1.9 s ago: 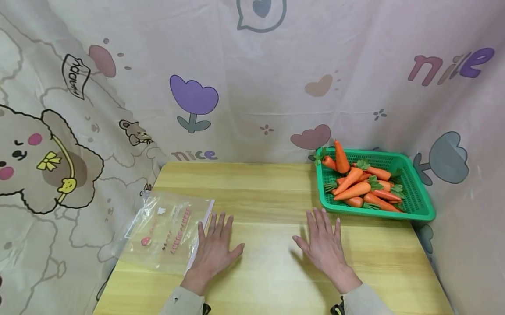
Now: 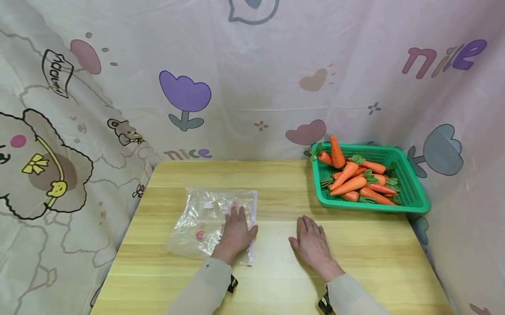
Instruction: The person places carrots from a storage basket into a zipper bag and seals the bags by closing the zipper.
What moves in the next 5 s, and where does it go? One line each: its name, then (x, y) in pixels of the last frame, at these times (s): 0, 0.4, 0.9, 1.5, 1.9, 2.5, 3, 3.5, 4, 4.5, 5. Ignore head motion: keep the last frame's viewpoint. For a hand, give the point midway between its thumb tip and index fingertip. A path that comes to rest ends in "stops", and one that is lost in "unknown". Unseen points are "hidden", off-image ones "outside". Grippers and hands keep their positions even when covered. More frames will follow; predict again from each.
clear plastic zipper bag: (215, 224) (237, 221) (236, 220) (234, 217) (238, 213) (238, 215) (245, 216) stops
left hand: (243, 218) (269, 219) (267, 222) (263, 220) (260, 212) (242, 203) (236, 205) (250, 206) (251, 209) (243, 207) (247, 209)
right hand: (292, 230) (289, 229) (285, 230) (284, 229) (275, 215) (268, 207) (276, 208) (271, 213) (273, 210) (277, 206) (273, 208)

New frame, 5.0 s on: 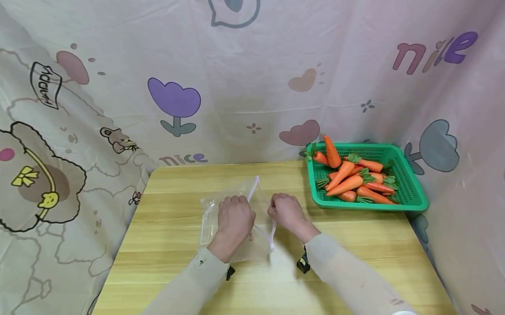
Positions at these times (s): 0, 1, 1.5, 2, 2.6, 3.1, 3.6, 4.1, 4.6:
clear plastic zipper bag: (235, 221) (232, 219) (229, 218) (226, 218) (224, 219) (222, 219) (221, 219) (222, 217) (223, 213)
orange carrot with green top: (341, 175) (341, 175) (341, 175) (338, 176) (337, 176) (334, 172) (333, 169) (321, 162) (294, 173)
left hand: (240, 213) (238, 209) (236, 209) (234, 209) (233, 210) (232, 210) (230, 209) (230, 206) (231, 202)
right hand: (268, 211) (299, 192) (340, 173) (345, 169) (345, 169) (346, 168) (346, 170) (339, 166) (310, 172)

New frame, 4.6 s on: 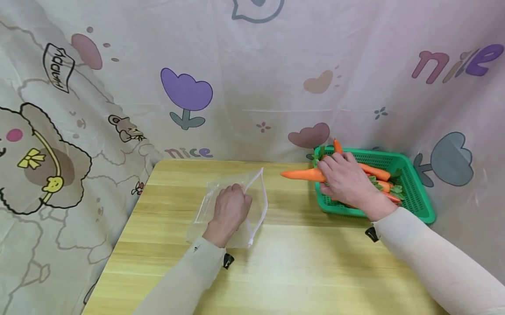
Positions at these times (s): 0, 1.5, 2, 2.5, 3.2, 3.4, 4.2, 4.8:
clear plastic zipper bag: (228, 211) (243, 213) (247, 212) (249, 210) (248, 211) (249, 214) (244, 214) (242, 213)
orange carrot with green top: (306, 175) (268, 188) (271, 195) (258, 198) (235, 204) stops
left hand: (237, 200) (249, 199) (252, 198) (248, 195) (256, 201) (257, 203) (255, 202) (252, 201)
right hand: (320, 175) (271, 190) (268, 197) (276, 194) (278, 204) (281, 205) (290, 200) (342, 187)

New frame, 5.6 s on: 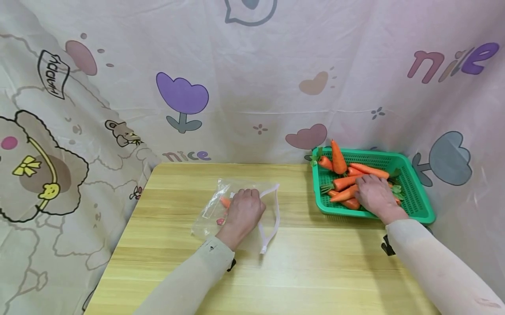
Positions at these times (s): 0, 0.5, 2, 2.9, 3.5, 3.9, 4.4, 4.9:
clear plastic zipper bag: (237, 216) (238, 215) (234, 211) (237, 213) (247, 213) (249, 212) stops
orange carrot with green top: (346, 193) (348, 192) (335, 173) (278, 189) (272, 188) (268, 199) hidden hidden
left hand: (250, 206) (250, 203) (241, 200) (248, 200) (250, 197) (250, 196) (248, 193) (256, 186)
right hand: (353, 190) (357, 189) (345, 178) (284, 193) (276, 190) (266, 196) (280, 209) (280, 213)

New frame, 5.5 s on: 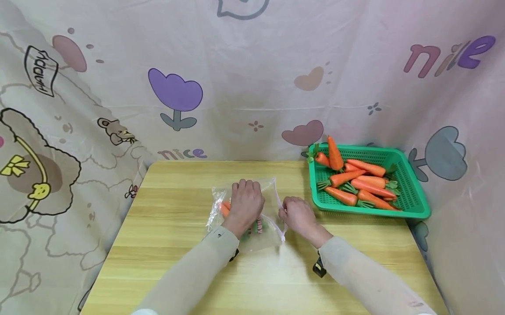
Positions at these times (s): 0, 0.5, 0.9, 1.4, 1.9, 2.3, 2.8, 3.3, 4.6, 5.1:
left hand: (250, 195) (242, 190) (245, 191) (245, 192) (240, 192) stops
right hand: (279, 213) (284, 205) (283, 205) (297, 197) (341, 178) (354, 177) (347, 171) (345, 173) (346, 180) (356, 184)

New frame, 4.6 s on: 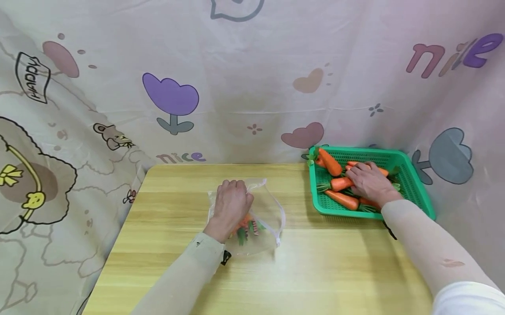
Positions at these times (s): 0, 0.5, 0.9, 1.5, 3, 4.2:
clear plastic zipper bag: (245, 219) (243, 220) (242, 220) (240, 217) (251, 219) (256, 219)
orange carrot with green top: (343, 183) (352, 183) (353, 182) (309, 197) (272, 213) (274, 219)
left hand: (239, 198) (237, 198) (236, 197) (234, 194) (246, 193) (252, 198)
right hand: (347, 183) (358, 187) (359, 187) (318, 200) (284, 209) (282, 208)

